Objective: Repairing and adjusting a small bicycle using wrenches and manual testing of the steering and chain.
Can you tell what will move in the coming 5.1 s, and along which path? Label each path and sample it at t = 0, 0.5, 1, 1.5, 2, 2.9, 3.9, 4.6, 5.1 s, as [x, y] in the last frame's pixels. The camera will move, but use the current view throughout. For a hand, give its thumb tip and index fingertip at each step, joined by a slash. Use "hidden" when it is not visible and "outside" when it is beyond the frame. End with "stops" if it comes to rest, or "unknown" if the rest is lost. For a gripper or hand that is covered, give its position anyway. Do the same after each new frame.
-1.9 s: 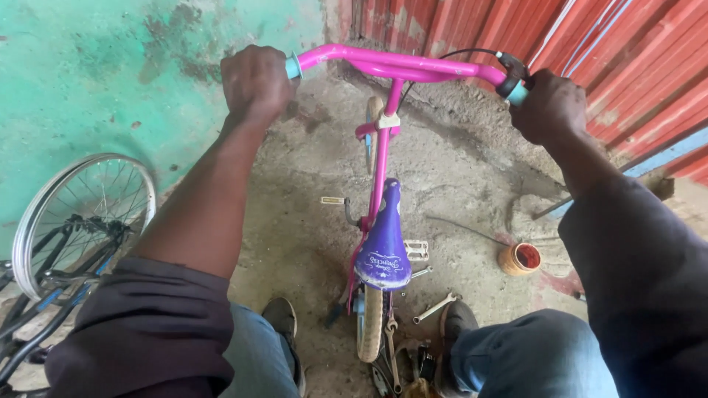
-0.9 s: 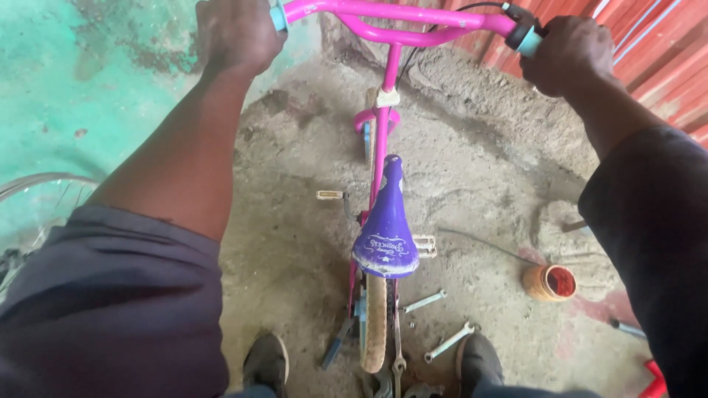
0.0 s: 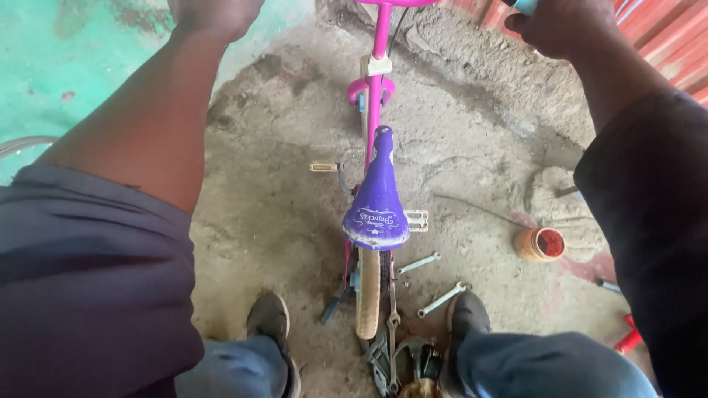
small pink bicycle with purple seat: [373, 144] [374, 172] [376, 152] [378, 159] [385, 177] [390, 140] [378, 163] [379, 150] [372, 166]
left hand: [260, 12]/[237, 8] [257, 32]/[236, 32] outside [248, 23]/[226, 26] [241, 51]/[220, 48] outside [261, 23]/[238, 22] [256, 8]/[237, 6] [253, 21]/[234, 15]
right hand: [512, 24]/[535, 2] [527, 47]/[546, 46] [529, 19]/[547, 10] [498, 38]/outside [498, 49]/[538, 17] [514, 6]/[522, 0] [538, 35]/[551, 34] [506, 16]/outside [544, 44]/[539, 15]

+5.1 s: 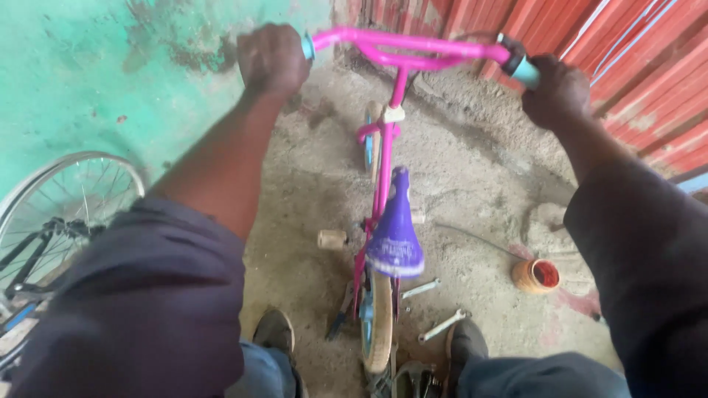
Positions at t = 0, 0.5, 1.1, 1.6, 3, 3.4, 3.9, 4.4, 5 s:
small pink bicycle with purple seat: [384, 186] [392, 184] [389, 154] [381, 182] [390, 173] [387, 181] [391, 176] [391, 175] [385, 184]
left hand: [300, 60]/[286, 55] [298, 64]/[282, 63] [309, 31]/[293, 33] [293, 57]/[280, 60] [298, 43]/[289, 46] [290, 53]/[286, 56] [294, 53]/[287, 56] [297, 55]/[285, 54] [304, 52]/[294, 54]
right hand: [535, 99]/[531, 77] [514, 88]/[538, 83] [508, 63]/[531, 46] [498, 98]/[518, 79] [516, 84]/[522, 31] [506, 90]/[517, 46] [500, 69]/[500, 40] [503, 70]/[499, 46] [495, 78]/[513, 59]

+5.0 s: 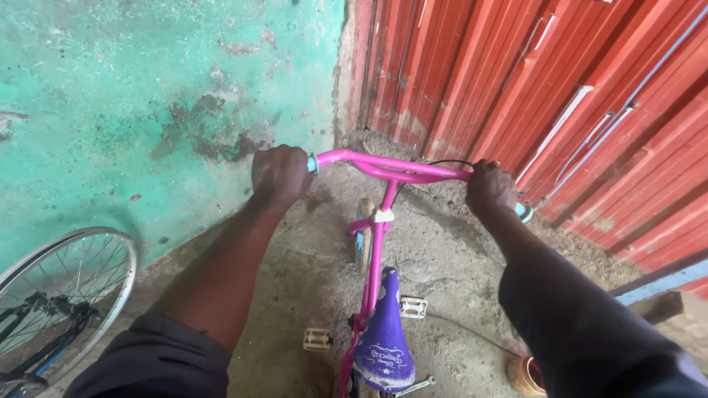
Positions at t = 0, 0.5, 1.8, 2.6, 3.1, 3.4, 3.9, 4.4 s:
small pink bicycle with purple seat: [374, 282] [369, 283] [373, 263] [378, 264] [378, 261] [375, 270] [377, 276] [374, 283]
left hand: [306, 171]/[297, 171] [319, 167]/[313, 166] [294, 154]/[288, 161] [299, 159]/[289, 159] [296, 158]/[286, 162] [300, 160]/[283, 157] [294, 168]/[275, 166] [290, 177]/[274, 174]
right hand: [467, 189]/[480, 174] [484, 200]/[484, 184] [480, 195]/[489, 183] [485, 199]/[500, 186] [485, 197]/[497, 183] [485, 194]/[499, 186] [477, 195]/[500, 191] [479, 202]/[501, 201]

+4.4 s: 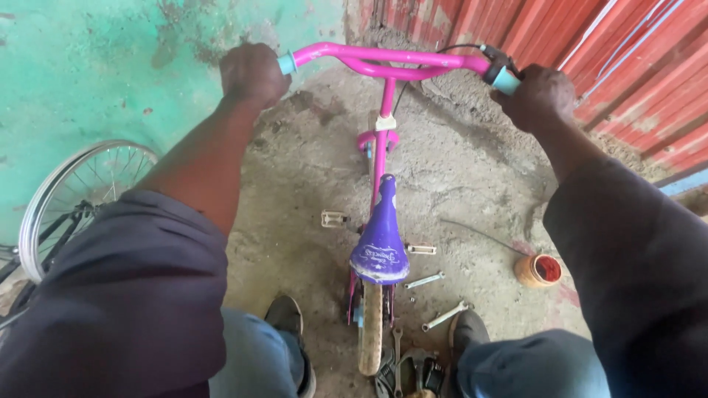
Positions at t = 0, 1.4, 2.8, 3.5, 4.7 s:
small pink bicycle with purple seat: [379, 190] [380, 190] [382, 161] [416, 220] [417, 229]
left hand: [280, 77]/[263, 75] [287, 74]/[271, 74] [314, 72]/[301, 72] [339, 114]/[340, 130] [366, 190]/[370, 191]
right hand: [498, 94]/[525, 92] [490, 112]/[513, 98] [433, 297]/[446, 293] [545, 228]/[546, 208] [575, 157]/[577, 164]

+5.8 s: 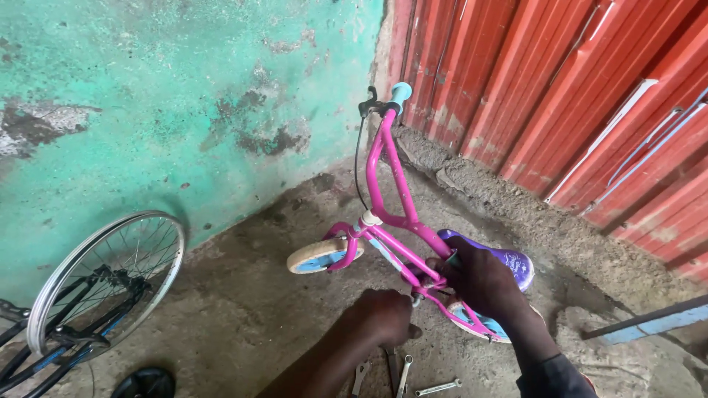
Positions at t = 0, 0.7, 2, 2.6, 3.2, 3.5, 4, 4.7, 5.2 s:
small pink bicycle with purple seat: [407, 256] [426, 271] [418, 278] [432, 297] [443, 299] [437, 289] [446, 289] [472, 254] [500, 261]
left hand: [417, 334]/[389, 325] [376, 263]/[373, 237] [349, 239]/[353, 235] [378, 269]/[385, 278] [403, 272]/[410, 290] [424, 284]/[433, 297] [410, 243]/[423, 259] [488, 247]/[520, 260] [441, 228]/[445, 224]
right hand: [434, 263]/[441, 246] [396, 300]/[407, 277] [402, 293]/[385, 290] [537, 303]/[555, 315] [492, 260]/[488, 252] [425, 273]/[456, 235] [455, 319]/[470, 332] [516, 212]/[502, 220] [590, 232]/[581, 245]

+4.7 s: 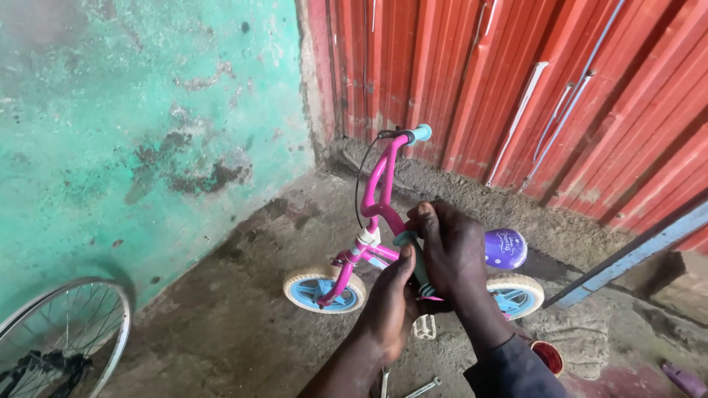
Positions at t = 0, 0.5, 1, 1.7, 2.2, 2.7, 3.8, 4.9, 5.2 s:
small pink bicycle with purple seat: [393, 254] [423, 255] [410, 267] [349, 267] [339, 271] [336, 273] [356, 273] [351, 269] [349, 271]
left hand: [403, 246]/[439, 250] [364, 235]/[368, 230] [300, 265]/[315, 262] [229, 242]/[231, 252] [278, 237]/[268, 234] [283, 249]/[266, 239] [266, 252]/[260, 249] [249, 246]/[243, 251] [270, 256]/[265, 258]
right hand: [421, 209]/[414, 217] [500, 210]/[496, 224] [508, 248]/[508, 271] [425, 244]/[420, 260] [463, 272]/[471, 264] [428, 269]/[436, 282] [438, 247]/[458, 247] [422, 246]/[431, 250] [421, 252]/[443, 250]

